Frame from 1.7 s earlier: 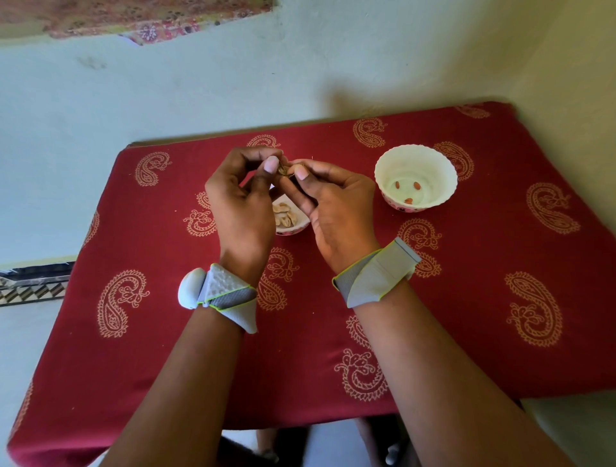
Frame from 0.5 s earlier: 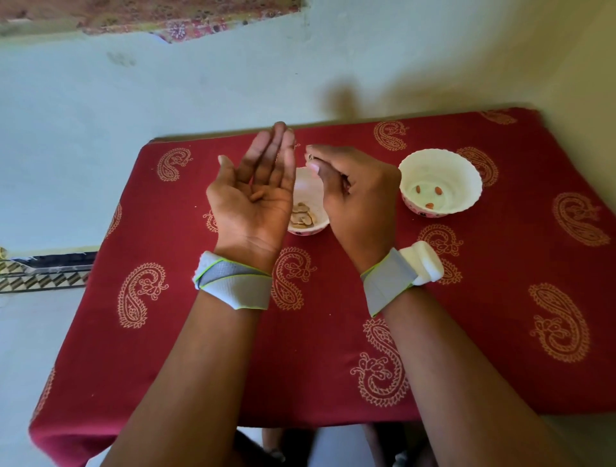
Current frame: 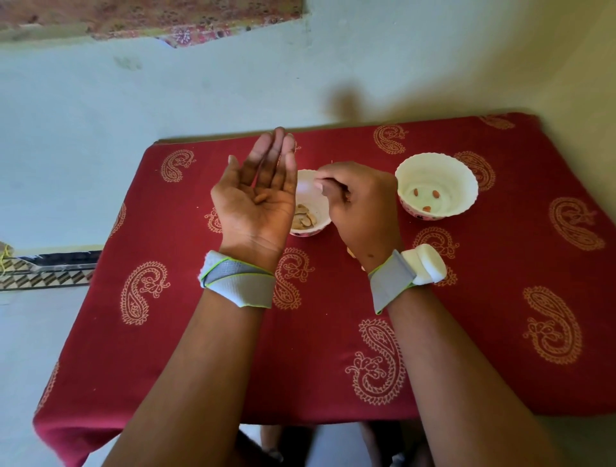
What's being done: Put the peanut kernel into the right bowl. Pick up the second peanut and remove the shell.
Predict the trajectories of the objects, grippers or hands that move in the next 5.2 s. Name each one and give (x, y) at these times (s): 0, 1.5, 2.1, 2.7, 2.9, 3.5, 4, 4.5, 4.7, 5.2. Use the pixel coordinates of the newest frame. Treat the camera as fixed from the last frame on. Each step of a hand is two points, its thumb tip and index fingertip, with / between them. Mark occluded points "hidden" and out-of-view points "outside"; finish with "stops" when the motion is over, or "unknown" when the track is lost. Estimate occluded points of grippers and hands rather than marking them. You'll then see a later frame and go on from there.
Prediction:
reddish peanut kernel: (261, 197) (432, 207) stops
tan peanut pod: hidden hidden (335, 190) (319, 169) (313, 171) (320, 175) (311, 173) (311, 174) (309, 177) (303, 184)
left hand: (244, 157)/(281, 141) (303, 145)/(332, 157) (328, 203)/(331, 175) (315, 174)/(315, 169) (308, 169)/(315, 173) (301, 158)/(297, 167) (312, 187)/(309, 161) (305, 178)/(312, 166) (302, 183)/(310, 171) (294, 193)/(298, 192)
right hand: (330, 179)/(323, 176) (345, 242)/(353, 234) (339, 174)/(340, 173) (333, 171)/(326, 176) (326, 176)/(328, 154) (325, 174)/(318, 165) (325, 182)/(308, 171) (320, 181)/(310, 185) (320, 182)/(312, 191) (311, 188)/(301, 186)

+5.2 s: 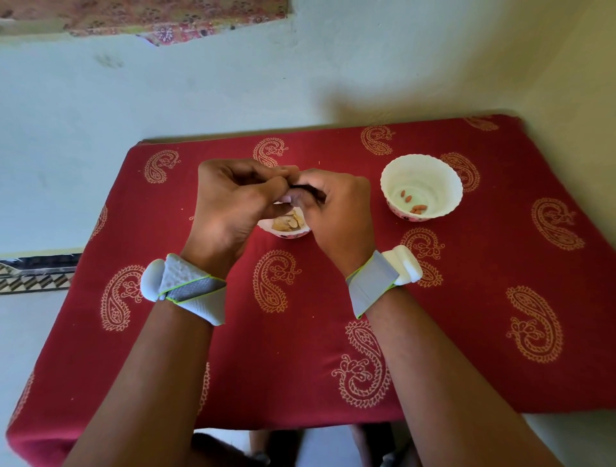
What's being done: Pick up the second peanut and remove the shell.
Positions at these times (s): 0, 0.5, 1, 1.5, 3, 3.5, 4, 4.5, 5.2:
left hand: (281, 193)/(285, 192) (298, 189)/(297, 188) (293, 184)/(297, 179) (286, 183)/(296, 174) (289, 186)/(290, 180) (290, 188)/(298, 184) (294, 185)/(300, 179) (277, 197)/(279, 188) (283, 191)/(284, 183)
right hand: (298, 189)/(288, 186) (316, 188)/(302, 186) (314, 192)/(298, 182) (312, 188)/(299, 185) (306, 188)/(300, 174) (317, 187)/(298, 177) (307, 187)/(292, 176) (301, 190)/(295, 180) (300, 187)/(296, 176)

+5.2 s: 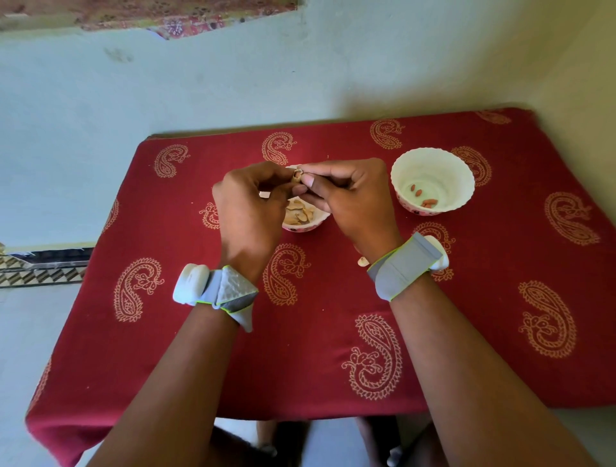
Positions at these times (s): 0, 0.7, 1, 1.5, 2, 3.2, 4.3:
tan peanut pod: (297, 177) (298, 176) (298, 179) (297, 182) (306, 179) (302, 187) (314, 179)
left hand: (294, 185)/(295, 176) (300, 187)/(288, 187) (297, 192)/(288, 192) (288, 191)/(289, 194) (282, 187)/(304, 175) (289, 187)/(302, 173) (306, 179)/(315, 173)
right hand: (311, 180)/(306, 169) (314, 188)/(304, 184) (316, 188)/(303, 189) (307, 184)/(304, 179) (313, 184)/(305, 186) (312, 185)/(306, 180) (320, 180)/(310, 185)

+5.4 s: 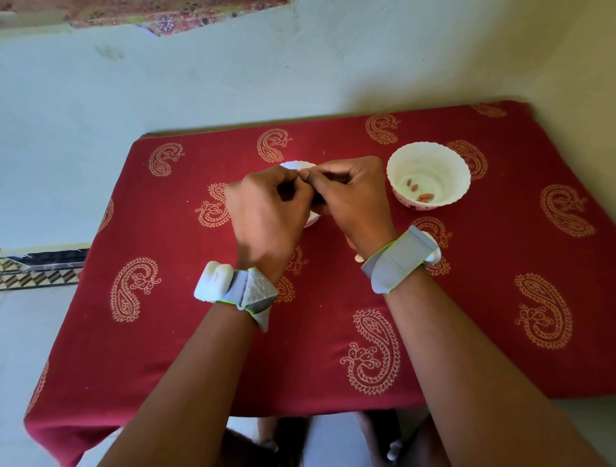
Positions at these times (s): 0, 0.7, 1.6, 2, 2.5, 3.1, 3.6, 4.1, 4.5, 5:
left hand: (298, 176)/(306, 178) (298, 176)/(305, 175) (296, 178)/(302, 182) (285, 170)/(291, 175) (269, 193)/(289, 179) (297, 190)/(292, 190) (297, 185)/(293, 187) (309, 190)/(298, 180) (308, 193)/(305, 179) (301, 187)/(295, 173)
right hand: (306, 176)/(300, 178) (309, 176)/(304, 181) (310, 178)/(303, 183) (310, 176)/(303, 182) (310, 171)/(304, 175) (305, 174)/(300, 175) (305, 181)/(303, 176) (304, 178)/(304, 173) (312, 178)/(309, 177) (309, 173)/(303, 158)

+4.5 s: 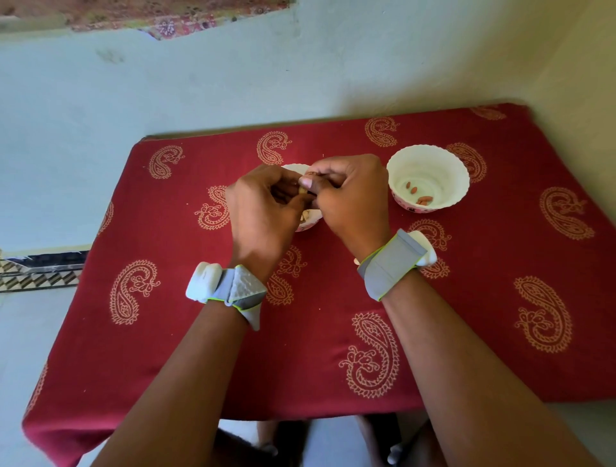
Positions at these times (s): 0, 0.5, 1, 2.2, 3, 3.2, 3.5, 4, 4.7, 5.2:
tan peanut pod: (303, 189) (299, 177) (292, 178) (293, 182) (294, 178) (294, 173) (293, 177) (289, 177) (291, 172) (287, 172)
left hand: (307, 195)/(305, 182) (300, 190)/(294, 175) (290, 182)/(290, 175) (280, 192)/(299, 177) (289, 181)/(291, 191) (288, 175)/(291, 189) (289, 180)/(293, 193) (284, 178)/(301, 194) (288, 175)/(293, 200) (279, 178)/(289, 192)
right hand: (311, 180)/(308, 180) (308, 176)/(302, 161) (308, 177)/(295, 162) (303, 182)/(297, 186) (303, 180)/(296, 175) (303, 176)/(298, 171) (303, 179)/(298, 173) (307, 176)/(297, 176) (304, 171)/(300, 168) (327, 160)/(323, 157)

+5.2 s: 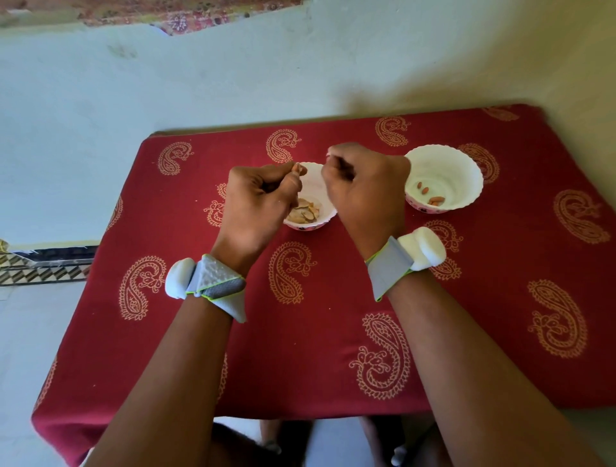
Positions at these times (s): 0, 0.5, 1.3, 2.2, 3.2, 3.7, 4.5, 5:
tan peanut pod: (298, 170) (291, 166) (288, 177) hidden (312, 160) (311, 154) (302, 164) (313, 157)
left hand: (291, 176)/(300, 190) (287, 170)/(291, 162) (257, 152)/(308, 144) (305, 153)/(301, 166) (320, 159)/(335, 166) (298, 149)/(310, 175) (293, 148)/(302, 164) (305, 150)/(315, 162)
right hand: (340, 158)/(335, 156) (306, 180)/(312, 153) (296, 179)/(292, 160) (316, 161)/(310, 172) (329, 171)/(321, 188) (313, 163)/(309, 185) (311, 167)/(304, 190) (313, 159)/(307, 189)

